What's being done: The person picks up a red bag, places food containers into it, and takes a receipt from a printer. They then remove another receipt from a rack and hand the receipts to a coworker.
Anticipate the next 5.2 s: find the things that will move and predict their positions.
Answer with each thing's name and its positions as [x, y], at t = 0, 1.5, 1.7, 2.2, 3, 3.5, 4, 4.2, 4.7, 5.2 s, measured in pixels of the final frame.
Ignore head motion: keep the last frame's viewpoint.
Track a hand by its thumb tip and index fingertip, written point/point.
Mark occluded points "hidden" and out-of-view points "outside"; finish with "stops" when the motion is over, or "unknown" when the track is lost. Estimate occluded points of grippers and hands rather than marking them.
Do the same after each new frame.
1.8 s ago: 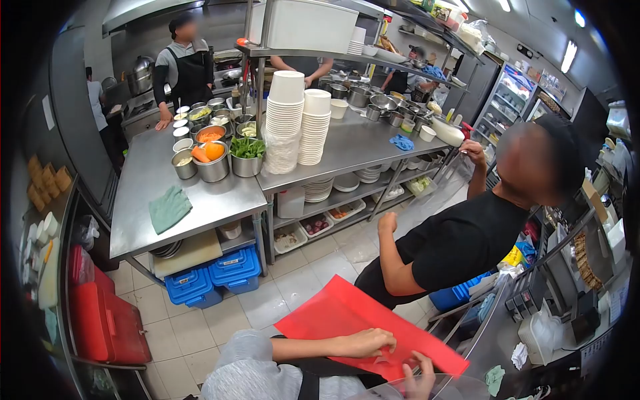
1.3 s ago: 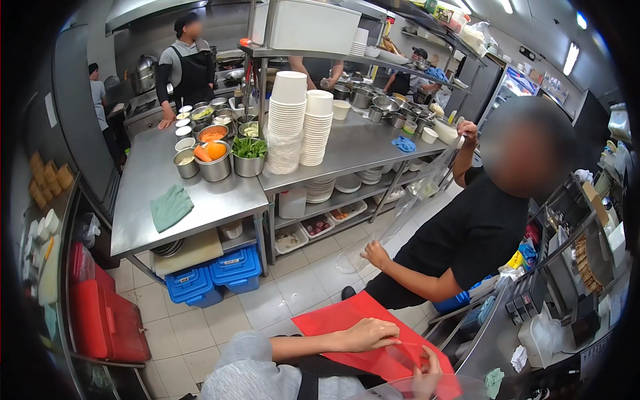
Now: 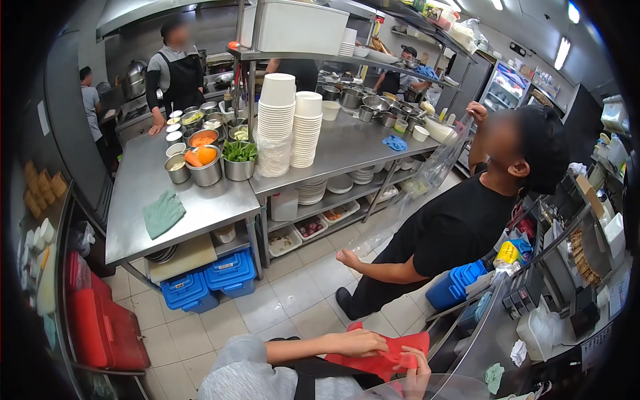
red tote bag: [385, 356] [407, 345] [406, 350] [407, 361] [370, 349] [349, 331] [390, 330] [388, 336] [370, 323] [427, 388]
left hand: [374, 357]/[385, 349] [399, 323]/[406, 325] [404, 341]/[408, 345] [377, 290]/[361, 304] [403, 306]/[388, 321] [385, 353]/[389, 343] [359, 308]/[367, 301] [343, 314]/[351, 309] [366, 253]/[375, 252] [397, 320]/[399, 321]
right hand: [413, 361]/[408, 351] [440, 348]/[434, 350] [418, 359]/[414, 364] [488, 375]/[473, 384] [405, 358]/[426, 338] [395, 357]/[393, 354] [441, 363]/[446, 352] [453, 364]/[457, 357] [375, 372]/[371, 368] outside

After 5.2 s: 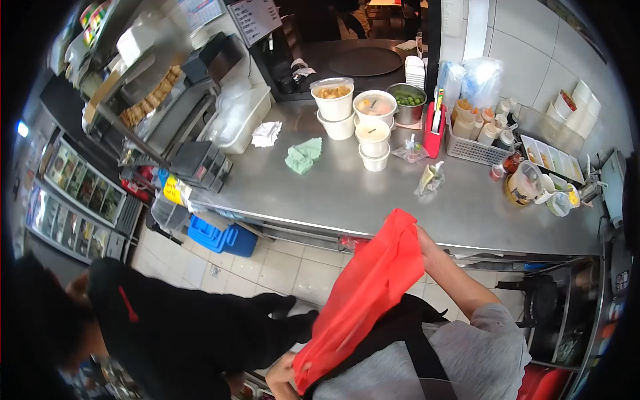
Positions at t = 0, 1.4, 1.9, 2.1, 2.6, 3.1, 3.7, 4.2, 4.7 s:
red tote bag: [365, 292] [241, 187] [227, 182] [222, 187] [215, 176] [216, 166] [273, 159] [276, 171] [288, 192]
lidded white tub of golden fried food: [333, 98] [330, 92] [287, 101] [291, 117] [296, 116] stops
pile of white paper receipts: [266, 134] [266, 134] [266, 134] [266, 134] [265, 132] [279, 113] stops
left hand: [309, 368]/[307, 362] [177, 188]/[169, 184] [173, 189]/[166, 186] [165, 197]/[160, 195] [169, 184]/[164, 184] [182, 171]/[178, 170] [208, 216]/[213, 212] [214, 206]/[208, 188] [226, 209]/[226, 189]
right hand: [397, 225]/[385, 225] [329, 109]/[336, 95] [291, 112]/[296, 107] [293, 124]/[297, 120] [254, 150]/[255, 148] [225, 170]/[218, 151] [324, 133]/[320, 130] [334, 137]/[328, 142] [316, 137]/[316, 144]

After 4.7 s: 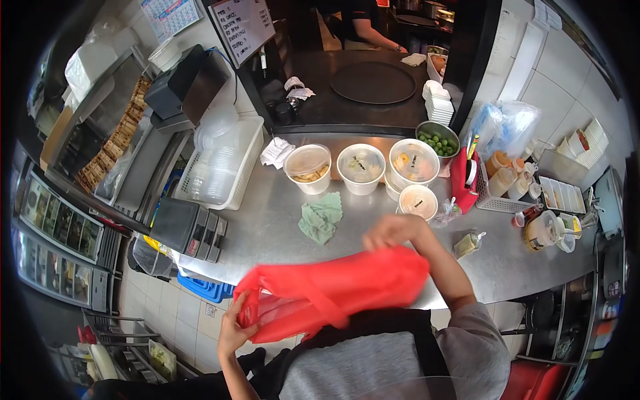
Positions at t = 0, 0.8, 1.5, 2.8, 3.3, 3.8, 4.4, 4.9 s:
red tote bag: [328, 293] [276, 263] [273, 268] [287, 265] [313, 255] [298, 258] [321, 259] [320, 259]
lidded white tub of pale soup: [361, 167] [361, 167] [360, 170] [313, 259] [328, 235] [327, 214] [324, 226] [329, 220]
crumpled green cloth: [321, 218] [378, 257] stops
left hand: [254, 322]/[246, 296] [230, 306]/[212, 274] [232, 312]/[213, 280] [238, 278]/[234, 252] [309, 279]/[310, 275] [300, 293]/[299, 283] [326, 293]/[322, 278] [324, 306]/[319, 286]
right hand: [378, 245]/[375, 250] [377, 240]/[371, 230] [359, 182]/[361, 182] [332, 243]/[330, 240] [340, 218]/[340, 212] [336, 190]/[337, 185] [330, 205]/[330, 203] [330, 198]/[331, 195]

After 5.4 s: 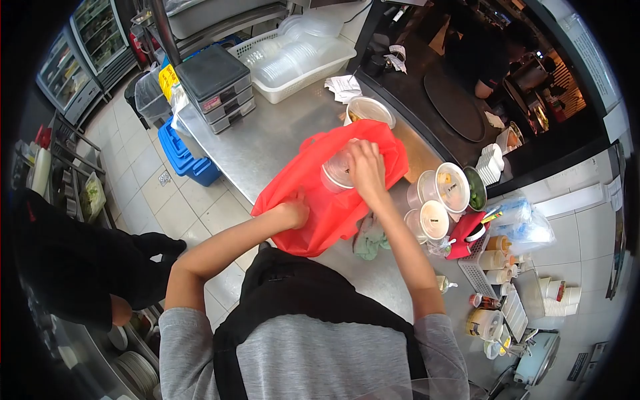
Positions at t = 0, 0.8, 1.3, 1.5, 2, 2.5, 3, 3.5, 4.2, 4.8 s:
red tote bag: [328, 192] [324, 192] [329, 192] [334, 190] [340, 189] [346, 188] [338, 189] [324, 191] [322, 185] [327, 178]
stack of two large lidded tubs with orange food: [446, 188] [446, 188] [446, 188] [446, 188] [446, 188] [444, 187] [448, 169] [418, 142] [296, 174] [293, 167]
left hand: [298, 225]/[304, 200] [295, 222]/[302, 202] [299, 224]/[297, 205] [308, 208]/[297, 189] [325, 208]/[318, 185] [302, 200]/[316, 182] [275, 199]/[284, 165] [268, 199]/[277, 159] [254, 191]/[264, 144] [229, 161]/[232, 154]
right hand: [350, 155]/[351, 148] [305, 186]/[305, 179] [344, 218]/[345, 217] [402, 251]/[402, 251] [467, 210]/[465, 210] [447, 209]/[443, 210] [451, 190]/[447, 190] [433, 163]/[426, 159] [316, 193]/[317, 199] [413, 174]/[408, 166]

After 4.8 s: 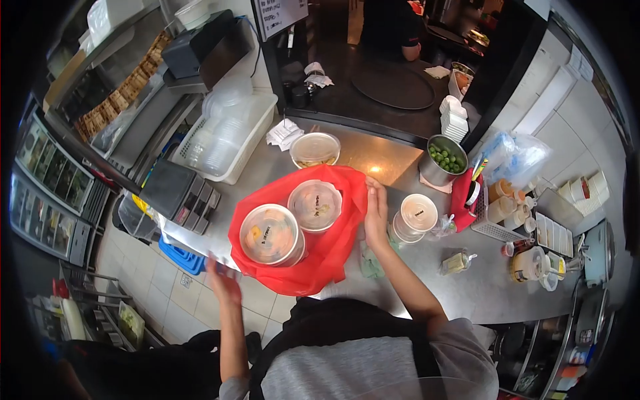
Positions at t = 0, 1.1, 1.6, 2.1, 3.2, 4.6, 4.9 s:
red tote bag: [298, 235] [247, 211] [243, 210] [245, 210] [250, 217] stops
lidded white tub of golden fried food: [315, 151] [315, 151] [315, 151] [314, 158] [245, 154] [245, 164] [245, 164]
lidded white tub of pale soup: [315, 205] [257, 183] [259, 192] stops
stack of two large lidded tubs with orange food: [271, 236] [228, 216] stops
left hand: [217, 260]/[217, 251] [204, 233]/[217, 220] [235, 244]/[204, 226] [266, 258]/[265, 251] [214, 233]/[196, 213] [289, 245]/[292, 216] [308, 245]/[302, 216]
right hand: [370, 189]/[364, 182] [280, 160]/[277, 161] [298, 219]/[294, 192] [330, 183]/[328, 169] [263, 169]/[267, 159] [372, 205]/[383, 171] [398, 223]/[413, 191]

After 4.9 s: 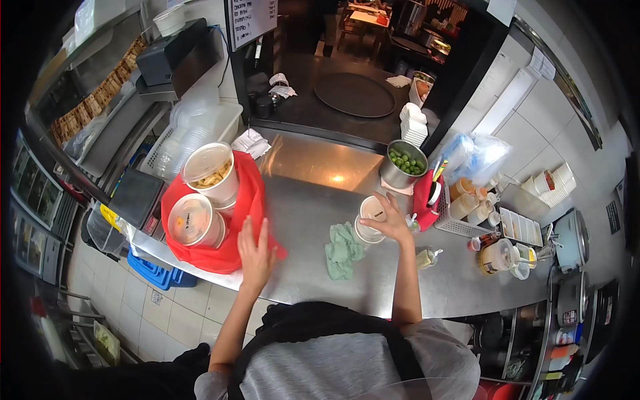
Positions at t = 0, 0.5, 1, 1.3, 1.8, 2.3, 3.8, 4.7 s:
stack of small lidded white cups: [373, 217] [325, 207] [293, 195] [264, 199] stops
crumpled green cloth: [343, 250] [343, 250] [343, 250] [343, 250] [332, 254] stops
small clear bag with lime and chili: [411, 224] [411, 224] [411, 224] [411, 224] [411, 224] [405, 228] [323, 211] [325, 213]
left hand: [275, 249]/[268, 219] [341, 234]/[302, 196] [308, 215]/[261, 189] [286, 216]/[245, 199] [289, 235]/[254, 217] [317, 239]/[313, 217] [259, 243]/[249, 229] [257, 240]/[247, 226]
right hand: [361, 224]/[375, 193] [317, 210]/[327, 183] [286, 216]/[287, 179] [262, 218]/[257, 183] [333, 250]/[337, 229] [406, 232]/[415, 215] [330, 222]/[332, 189] [420, 264]/[432, 252]

